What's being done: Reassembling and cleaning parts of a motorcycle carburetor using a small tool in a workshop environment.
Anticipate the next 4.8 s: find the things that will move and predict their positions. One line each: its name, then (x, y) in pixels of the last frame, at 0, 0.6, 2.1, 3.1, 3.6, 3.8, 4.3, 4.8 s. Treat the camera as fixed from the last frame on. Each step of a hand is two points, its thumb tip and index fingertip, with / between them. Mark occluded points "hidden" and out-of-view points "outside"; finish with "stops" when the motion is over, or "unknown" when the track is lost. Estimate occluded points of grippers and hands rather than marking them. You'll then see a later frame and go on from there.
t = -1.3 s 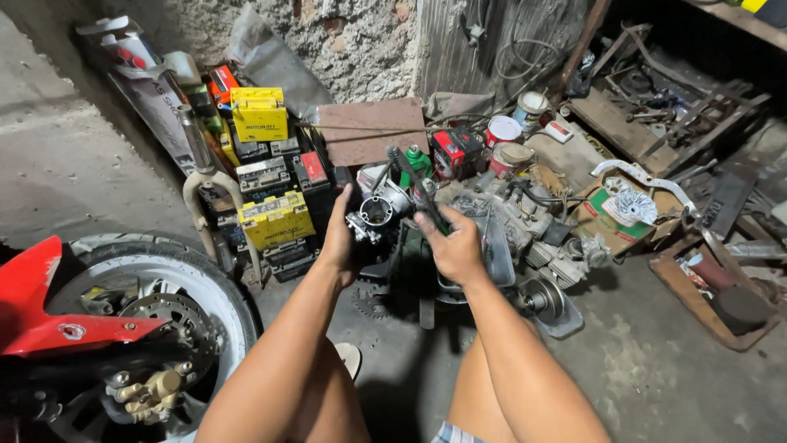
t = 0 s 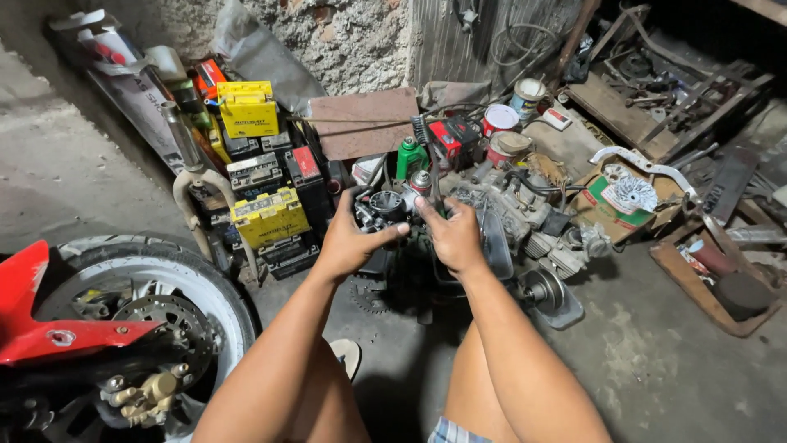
metal carburetor: (384, 208) (355, 193) (331, 184) (340, 186) (336, 189) (341, 188) (348, 198) (344, 190)
small cleaning brush with green-black handle: (432, 170) (412, 178) (396, 199) (423, 185) (403, 243) (395, 247) (393, 236) (394, 216)
left hand: (408, 230)/(371, 190) (370, 189)/(330, 190) (355, 186)/(303, 181) (333, 182)/(307, 184) (322, 183)/(306, 189) (319, 180)/(310, 192) (313, 178)/(337, 195) (305, 171)/(332, 189)
right hand: (409, 195)/(416, 213) (433, 201)/(422, 213) (419, 216)/(414, 219) (433, 201)/(432, 204) (408, 251)/(418, 250) (406, 250)/(415, 249) (408, 238)/(419, 253) (410, 232)/(417, 245)

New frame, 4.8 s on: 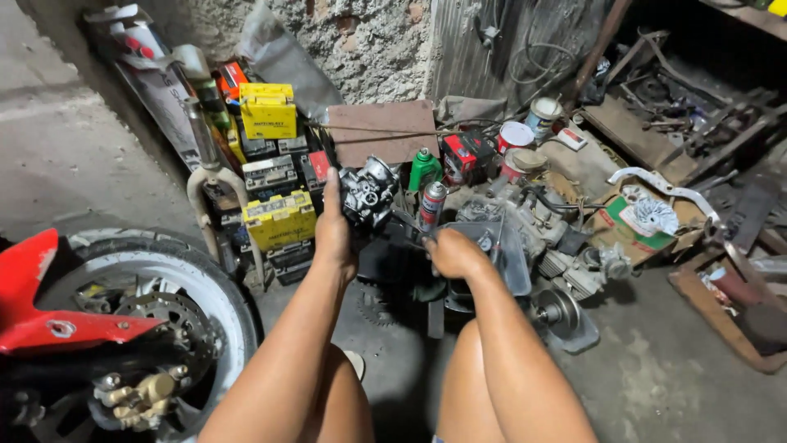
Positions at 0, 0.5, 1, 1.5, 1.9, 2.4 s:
metal carburetor: (366, 193) (376, 194) (384, 195) (388, 194) (375, 198) (365, 188)
small cleaning brush with green-black handle: (412, 226) (419, 233) (424, 253) (430, 238) (418, 233) (430, 192)
left hand: (330, 170)/(353, 193) (343, 167)/(361, 188) (356, 169)/(367, 190) (362, 165)/(376, 187) (347, 173)/(351, 193) (352, 179)/(320, 187)
right hand: (428, 243)/(434, 257) (437, 248)/(447, 251) (437, 260)/(449, 250) (454, 252)/(463, 235) (443, 241)/(449, 243) (451, 210)/(450, 208)

